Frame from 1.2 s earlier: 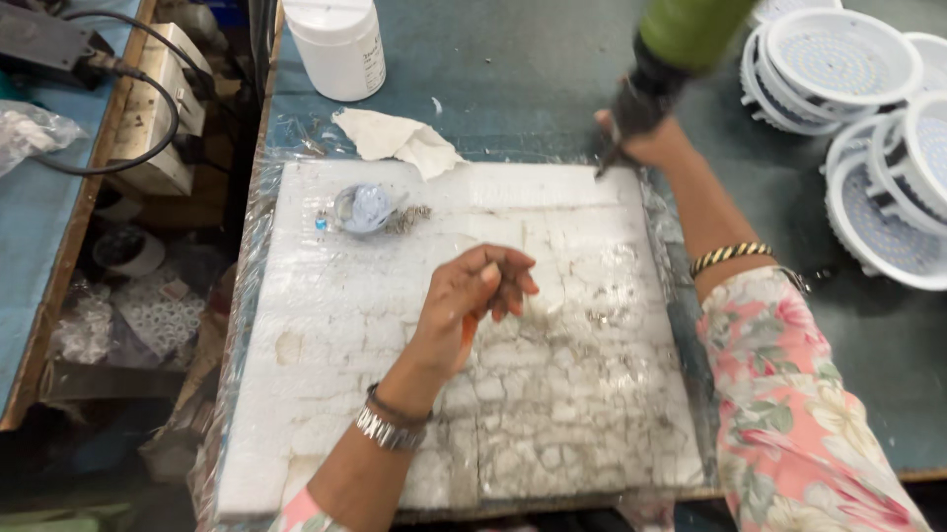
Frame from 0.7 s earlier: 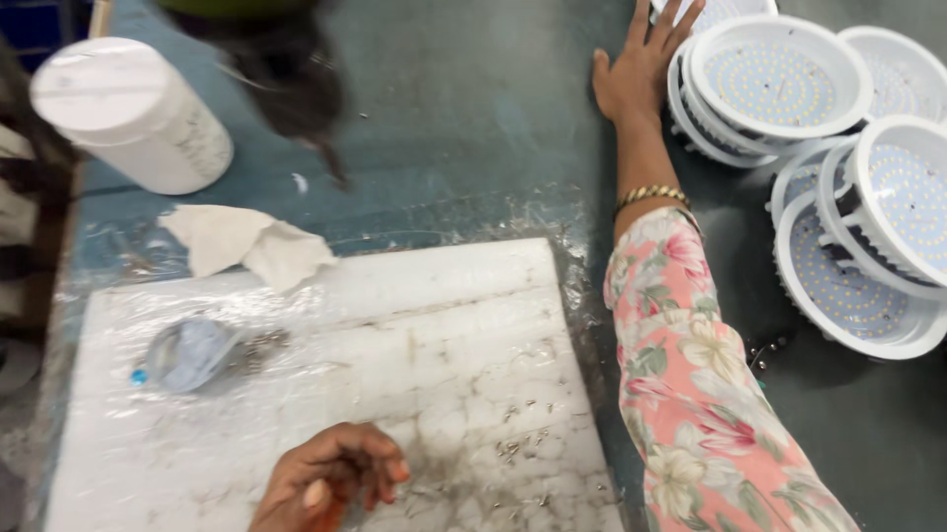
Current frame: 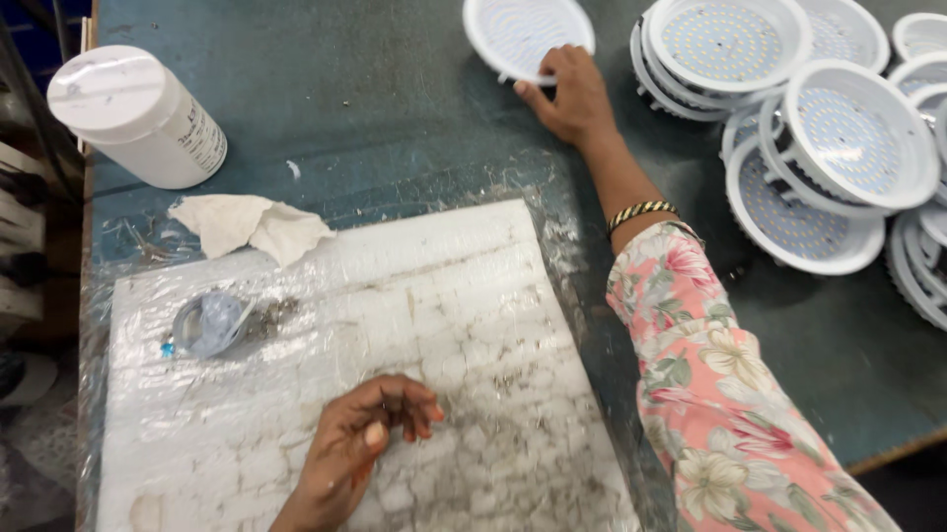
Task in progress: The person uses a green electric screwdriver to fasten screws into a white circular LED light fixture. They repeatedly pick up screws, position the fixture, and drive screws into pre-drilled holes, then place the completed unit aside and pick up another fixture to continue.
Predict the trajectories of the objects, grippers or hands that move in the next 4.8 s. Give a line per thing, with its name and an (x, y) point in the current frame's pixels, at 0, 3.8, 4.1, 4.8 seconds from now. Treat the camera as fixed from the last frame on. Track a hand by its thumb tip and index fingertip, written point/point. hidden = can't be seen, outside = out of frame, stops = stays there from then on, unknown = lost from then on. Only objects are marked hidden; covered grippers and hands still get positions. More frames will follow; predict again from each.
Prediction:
white circular LED light fixture: (528, 30) (453, 186) (417, 160) outside
left hand: (378, 423)/(423, 397) (439, 427)/(442, 403) (449, 432)/(448, 405) outside

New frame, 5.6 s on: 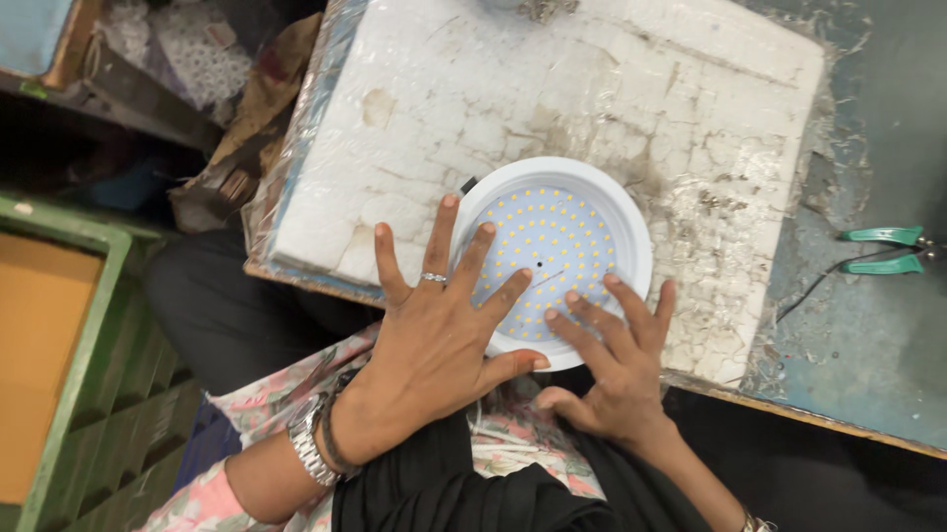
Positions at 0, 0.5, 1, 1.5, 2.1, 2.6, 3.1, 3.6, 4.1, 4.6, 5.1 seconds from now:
left hand: (541, 366)/(525, 278) (548, 366)/(542, 279) (533, 394)/(505, 286) (528, 403)/(498, 291) (525, 391)/(494, 286) (525, 384)/(493, 284) (522, 384)/(495, 286) (521, 380)/(495, 286) (522, 373)/(495, 283) (517, 380)/(496, 285) (518, 380)/(497, 286)
right hand: (529, 399)/(551, 315) (533, 383)/(555, 316) (560, 347)/(573, 304) (560, 355)/(576, 299) (552, 359)/(570, 303) (549, 362)/(567, 302) (545, 361)/(567, 301) (544, 362)/(565, 301) (546, 359)/(567, 297) (537, 373)/(565, 304) (539, 371)/(566, 304)

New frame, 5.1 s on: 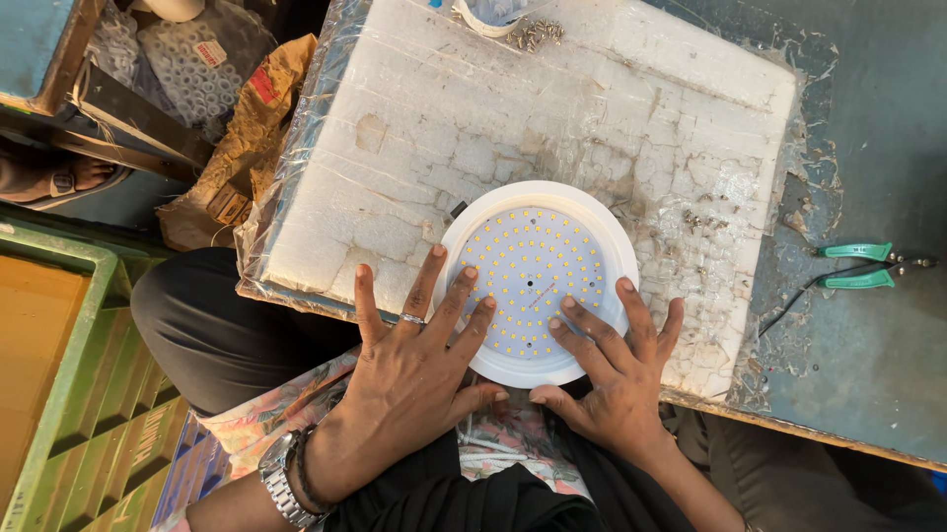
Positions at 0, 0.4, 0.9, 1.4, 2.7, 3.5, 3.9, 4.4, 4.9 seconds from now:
green electric screwdriver: hidden hidden hidden hidden hidden hidden (824, 141) (800, 162) (784, 142)
left hand: (505, 401)/(486, 307) (504, 406)/(486, 308) (517, 295)/(520, 251) (604, 139)/(604, 136) (558, 243)/(556, 236) (522, 235)/(532, 231) (514, 249)/(501, 244) (514, 254)/(508, 246) (514, 257)/(505, 245)
right hand: (526, 393)/(554, 327) (526, 390)/(556, 324) (541, 394)/(569, 322) (679, 367)/(701, 347) unknown

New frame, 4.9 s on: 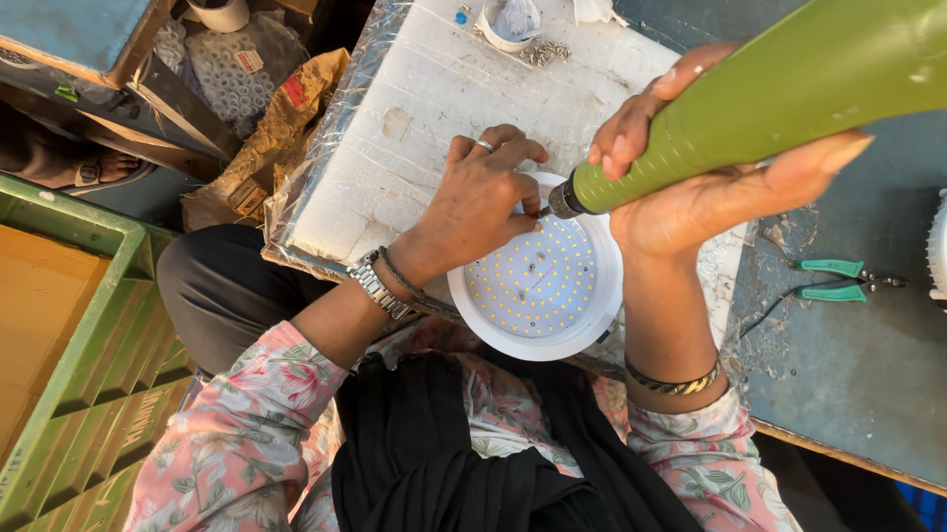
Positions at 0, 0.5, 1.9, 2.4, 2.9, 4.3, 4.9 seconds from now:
green electric screwdriver: (769, 96) (745, 90) (778, 184) (731, 274) (721, 270) (739, 300) (818, 187)
white circular LED light fixture: (536, 266) (531, 269) (532, 245) (527, 230) (521, 231) (513, 238) (516, 245)
left hand: (530, 234)/(523, 222) (529, 249)/(533, 210) (537, 244)/(541, 222) (525, 321)/(506, 307) (529, 317)/(514, 303) (518, 329)/(498, 317) (572, 262)/(563, 257)
right hand: (887, 156)/(676, 104) (842, 144)/(676, 79) (933, 231)/(784, 150) (910, 341)/(741, 224) (886, 359)/(709, 238) (944, 395)/(754, 271) outside/(833, 146)

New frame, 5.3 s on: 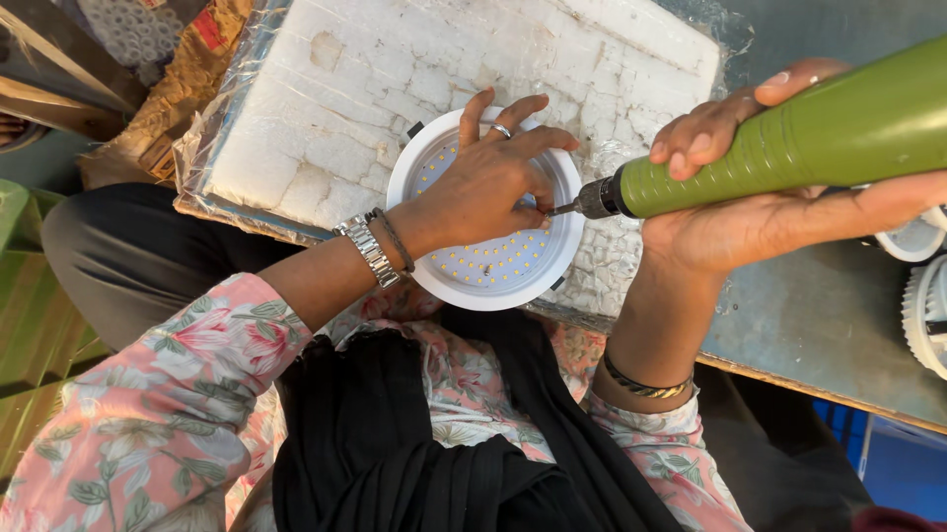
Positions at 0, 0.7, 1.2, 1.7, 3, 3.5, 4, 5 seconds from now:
green electric screwdriver: (799, 140) (783, 139) (777, 124) (770, 155) (725, 248) (706, 243) (682, 239) (680, 312)
small metal screw: (487, 269) (487, 269) (487, 269) (487, 269) (503, 269) (504, 258) hidden hidden
left hand: (538, 230)/(532, 225) (530, 250)/(534, 222) (527, 252)/(535, 220) (525, 239)/(534, 228) (496, 290)/(486, 262) (498, 272)/(493, 262) (488, 306)/(489, 242) (479, 279)/(494, 218)
right hand: outside/(758, 121) (913, 214)/(745, 103) (901, 188)/(722, 102) (938, 212)/(775, 116) (910, 327)/(767, 203) (883, 349)/(731, 188) (820, 337)/(666, 197) (819, 423)/(658, 260)

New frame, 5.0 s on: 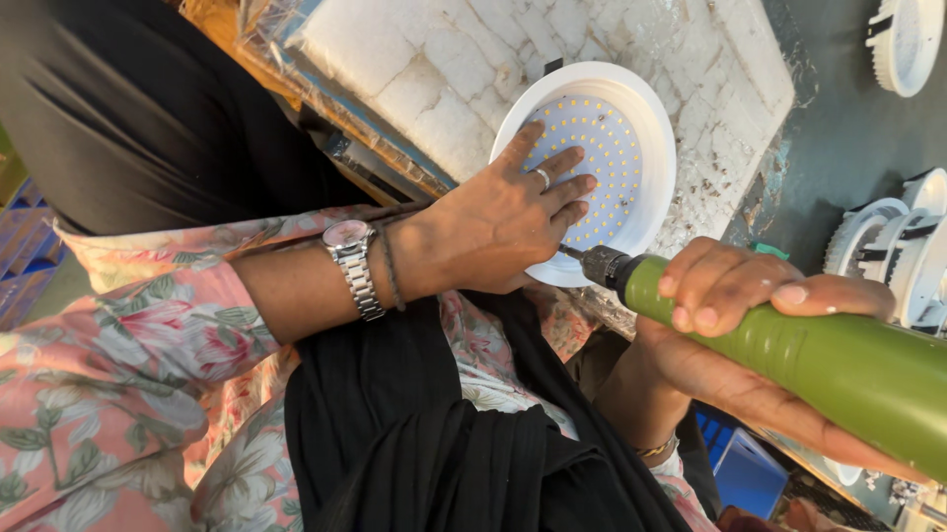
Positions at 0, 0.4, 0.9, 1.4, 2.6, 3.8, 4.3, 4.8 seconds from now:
green electric screwdriver: (792, 355) (916, 316) (854, 261) (854, 272) (915, 169) (940, 91) (925, 14) outside
white circular LED light fixture: (583, 173) (596, 188) (596, 188) (596, 188) (596, 188) (597, 183) (604, 188) (604, 196)
small metal screw: hidden hidden hidden hidden (575, 184) (546, 160) hidden hidden
left hand: (538, 256)/(577, 197) (557, 244)/(571, 220) (541, 226)/(544, 220) (581, 206)/(585, 190) (567, 187)/(576, 167) (540, 199)/(549, 157) (543, 198)/(549, 118) (542, 198)/(556, 98)
right hand: (903, 489)/(798, 301) outside outside outside outside outside/(859, 47) outside outside/(729, 41)

